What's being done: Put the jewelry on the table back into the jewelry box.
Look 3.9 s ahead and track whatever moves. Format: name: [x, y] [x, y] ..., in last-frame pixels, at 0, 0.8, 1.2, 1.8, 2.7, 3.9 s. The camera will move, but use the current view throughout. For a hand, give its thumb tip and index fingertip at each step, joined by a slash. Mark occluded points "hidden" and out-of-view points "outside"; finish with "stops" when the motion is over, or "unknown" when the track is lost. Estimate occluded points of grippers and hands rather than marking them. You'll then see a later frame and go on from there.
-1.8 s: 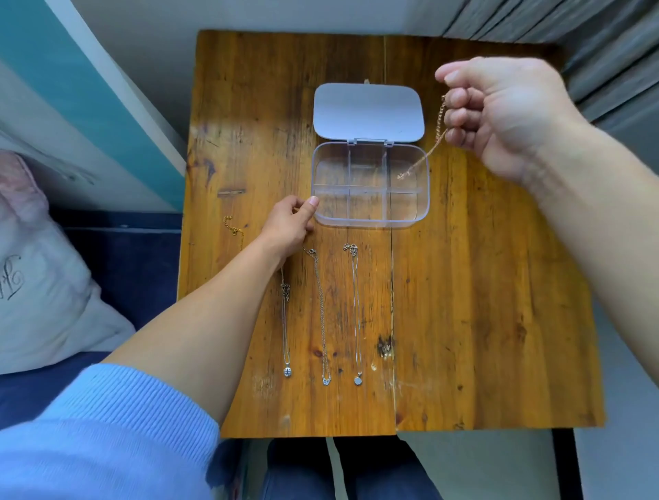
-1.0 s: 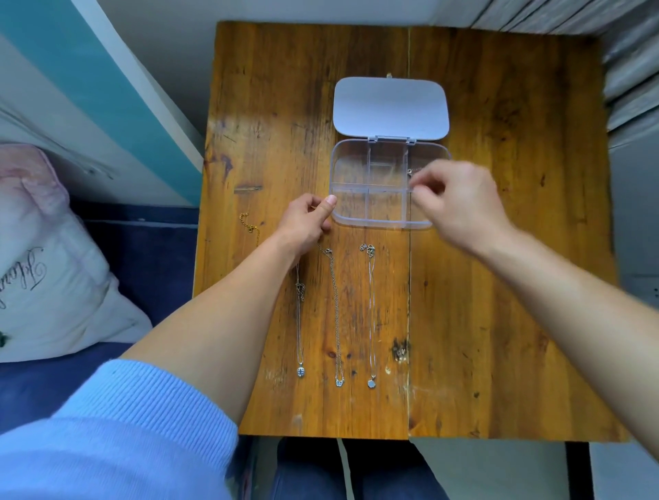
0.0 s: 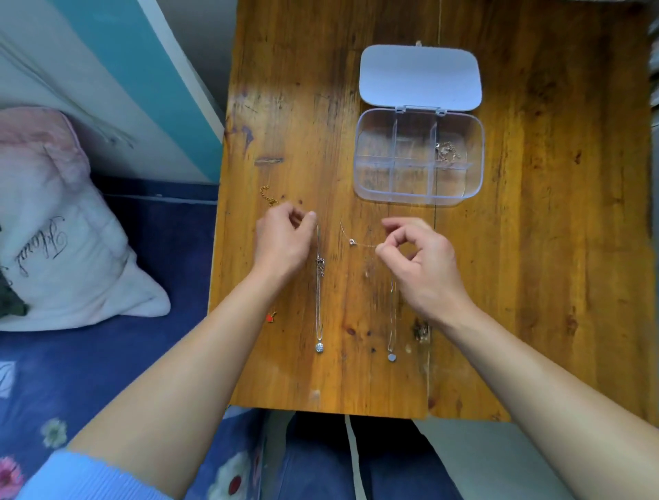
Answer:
silver necklace with small pendant: [366, 245] [402, 116] [388, 99] [371, 148] stops
silver necklace with oval pendant: [319, 289] [319, 273] [320, 272] [320, 273] [360, 140] [375, 171]
left hand: [315, 210]/[311, 224] [316, 268]/[312, 272] [315, 268]/[309, 267] [314, 265]/[306, 266] [358, 124]/[368, 126] [365, 161]/[368, 165]
right hand: [382, 249]/[385, 260] [417, 75]/[408, 73] [397, 54]/[393, 55] [418, 107]/[407, 116] [485, 174]/[484, 177] [479, 197]/[479, 197]

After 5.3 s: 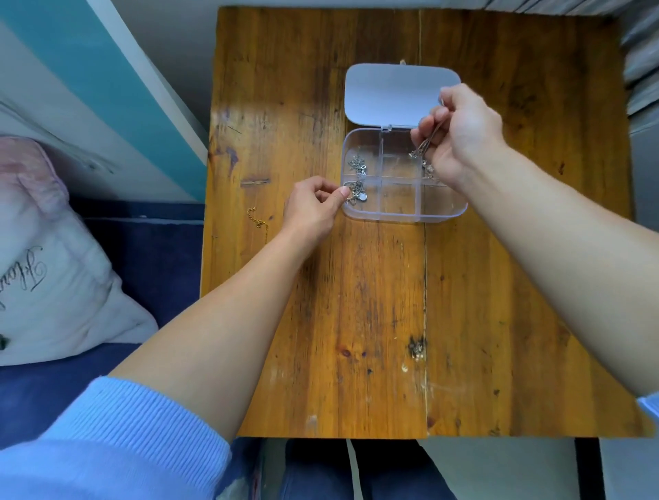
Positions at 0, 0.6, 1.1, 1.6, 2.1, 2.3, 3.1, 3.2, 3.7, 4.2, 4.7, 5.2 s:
silver necklace with round pendant: [429, 138] [399, 167] stops
gold necklace with red pendant: [258, 223] [258, 223] [258, 223] [256, 287] [282, 284] [331, 274] outside outside outside [624, 264] stops
clear jewelry box with white lid: [402, 143] [402, 143] [402, 143] [402, 143] [402, 143] [402, 143] [402, 143] [402, 143] [402, 143] [402, 143] [407, 141] [411, 134]
left hand: [346, 186]/[341, 193] [346, 185]/[341, 194] [266, 215]/[267, 202] [252, 233]/[246, 236] [257, 238]/[253, 240] [288, 242]/[288, 241] [580, 181]/[589, 185] [592, 183]/[600, 193] [594, 196]/[595, 195] [444, 149]/[438, 148] [338, 169]/[350, 180] [340, 167]/[348, 180]
right hand: [441, 99]/[438, 99] [405, 139]/[392, 139] [346, 277]/[341, 274] [252, 324]/[270, 324] [328, 331]/[329, 331] [404, 305]/[392, 301] [595, 344]/[603, 346] [597, 341]/[605, 345] [598, 332]/[607, 346] [525, 230]/[528, 238] [460, 107]/[453, 104] [475, 99]/[477, 92]

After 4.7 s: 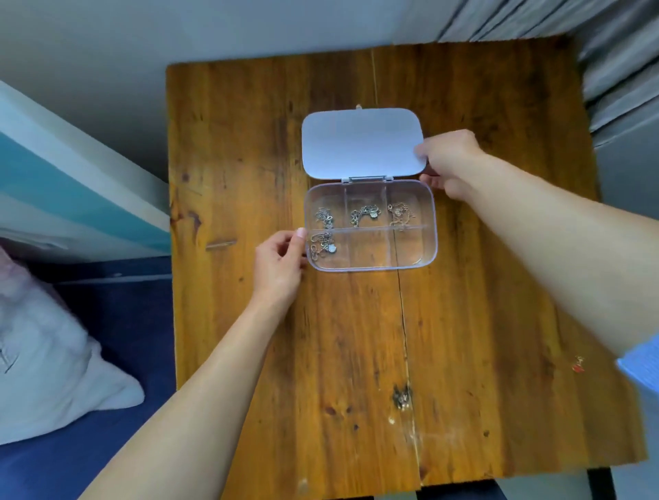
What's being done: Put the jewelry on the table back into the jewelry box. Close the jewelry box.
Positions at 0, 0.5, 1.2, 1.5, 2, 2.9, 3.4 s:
clear jewelry box with white lid: [369, 191] [371, 184] [369, 192] [369, 192] [371, 190] [373, 227] [360, 230]
left hand: [300, 229]/[313, 239] [302, 227]/[312, 238] [301, 226]/[312, 236] [300, 226]/[312, 239] [301, 227]/[312, 239] [292, 223]/[313, 241] [311, 250]/[291, 245]
right hand: [418, 150]/[412, 146] [431, 144]/[434, 134] [404, 220]/[402, 223] [409, 200]/[411, 199] [421, 157]/[428, 142] [441, 233]/[431, 211] [429, 242]/[420, 204]

